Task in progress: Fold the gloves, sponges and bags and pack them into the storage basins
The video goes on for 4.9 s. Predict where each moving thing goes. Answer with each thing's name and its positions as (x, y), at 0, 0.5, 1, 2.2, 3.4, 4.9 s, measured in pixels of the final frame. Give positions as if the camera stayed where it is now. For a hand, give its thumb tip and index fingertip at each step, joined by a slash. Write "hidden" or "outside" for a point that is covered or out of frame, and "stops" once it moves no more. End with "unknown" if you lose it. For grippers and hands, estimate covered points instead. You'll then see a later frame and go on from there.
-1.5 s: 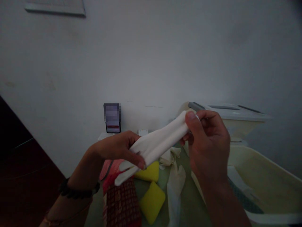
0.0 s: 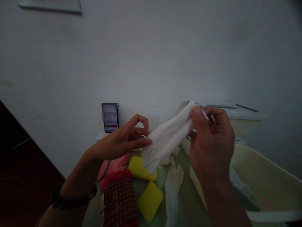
white fabric glove: (169, 138) (167, 140) (161, 137) (162, 141) (164, 141) (164, 144)
left hand: (151, 143)/(148, 133) (157, 154)/(153, 150) (152, 132)/(144, 142) (155, 155)/(147, 150) (154, 157)/(159, 138) (155, 172)/(152, 173)
right hand: (194, 108)/(201, 117) (185, 111)/(192, 120) (186, 111)/(189, 119) (182, 112)/(190, 121) (188, 111)/(196, 121) (183, 112)/(192, 120)

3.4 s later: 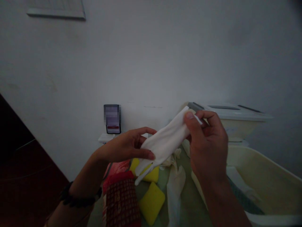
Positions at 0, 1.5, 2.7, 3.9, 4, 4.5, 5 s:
white fabric glove: (164, 143) (164, 146) (169, 140) (153, 139) (154, 135) (151, 146) (145, 147)
left hand: (155, 158)/(160, 140) (156, 173)/(153, 175) (148, 186)/(152, 177) (155, 135)/(154, 138) (153, 132)/(152, 133) (147, 128)/(143, 121) (147, 127)/(143, 126)
right hand: (187, 114)/(195, 123) (182, 115)/(192, 122) (194, 111)/(204, 119) (160, 126)/(160, 129) (161, 126)/(161, 129) (153, 136)/(153, 137) (157, 134)/(161, 120)

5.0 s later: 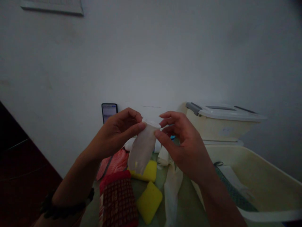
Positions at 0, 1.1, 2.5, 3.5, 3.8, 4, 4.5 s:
white fabric glove: (143, 146) (157, 147) (162, 139) (166, 137) (166, 139) (165, 142) (160, 148)
left hand: (146, 126)/(142, 125) (154, 144)/(153, 145) (154, 156)/(154, 156) (149, 149)/(153, 151) (148, 155)/(152, 153) (150, 160)/(153, 155) (154, 166)/(161, 159)
right hand: (156, 134)/(159, 120) (167, 124)/(168, 124) (184, 115)/(195, 114) (192, 112)/(202, 112) (190, 112)/(200, 113) (187, 113)/(196, 114) (174, 118)/(184, 116)

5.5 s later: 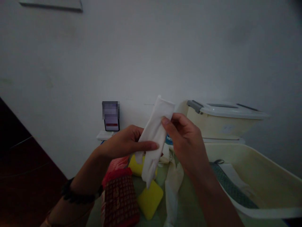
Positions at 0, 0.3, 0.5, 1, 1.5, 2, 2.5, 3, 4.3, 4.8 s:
white fabric glove: (155, 136) (155, 136) (157, 136) (155, 164) (160, 168) (157, 166) (161, 164) (163, 168) (159, 173) (158, 176)
left hand: (157, 149)/(156, 154) (157, 149)/(155, 155) (160, 149)/(158, 156) (161, 174)/(159, 177) (162, 182)/(159, 185) (157, 186)/(154, 184) (158, 193)/(155, 189) (153, 210)/(155, 203) (155, 191)/(157, 185) (152, 199)/(153, 193)
right hand: (164, 120)/(162, 121) (156, 124)/(156, 128) (157, 122)/(155, 128) (157, 146)/(153, 148) (168, 156)/(163, 159) (165, 160)/(161, 150) (173, 155)/(169, 150) (173, 157)/(167, 153) (168, 163)/(160, 161) (170, 160)/(162, 160)

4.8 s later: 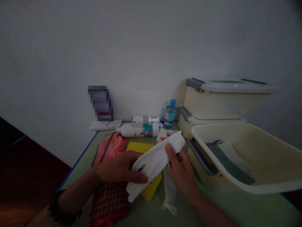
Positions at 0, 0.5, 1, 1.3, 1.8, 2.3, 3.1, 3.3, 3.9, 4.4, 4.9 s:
white fabric glove: (154, 161) (147, 184) (148, 181) (147, 178) (147, 179) (147, 179) (148, 181) (147, 179) (147, 180) stops
left hand: (148, 184)/(150, 178) (147, 168)/(150, 151) (145, 162)/(145, 159) (142, 161)/(147, 160) (143, 164)/(149, 161) (143, 163)/(146, 161) (143, 162)/(148, 163) (143, 159)/(147, 157) (143, 158)/(146, 157) (143, 157)/(144, 154) (142, 154)/(142, 154)
right hand: (167, 144)/(159, 145) (148, 169)/(148, 169) (161, 172)/(155, 161) (164, 168)/(157, 165) (158, 159)/(159, 156) (160, 160)/(159, 160) (154, 165)/(153, 165) (157, 158)/(159, 162) (155, 157)/(159, 160) (156, 162)/(156, 155) (160, 160)/(160, 162)

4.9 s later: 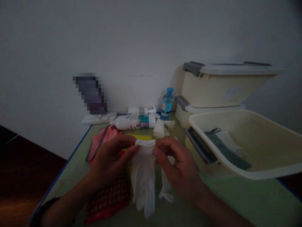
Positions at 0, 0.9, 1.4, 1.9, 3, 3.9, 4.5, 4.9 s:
white fabric glove: (144, 172) (145, 157) (152, 155) (155, 146) (159, 143) (162, 145) (159, 146) (150, 131)
left hand: (137, 146)/(136, 146) (140, 151)/(144, 151) (142, 170)/(146, 169) (143, 170)/(146, 157) (145, 168)/(149, 157) (145, 176)/(145, 172) (147, 192)/(146, 167) (126, 166)/(153, 115)
right hand: (155, 151)/(155, 153) (159, 139)/(157, 143) (159, 141)/(154, 141) (170, 130)/(161, 128) (177, 128)/(166, 124) (181, 126)/(170, 120) (174, 129)/(157, 126) (138, 77)/(149, 110)

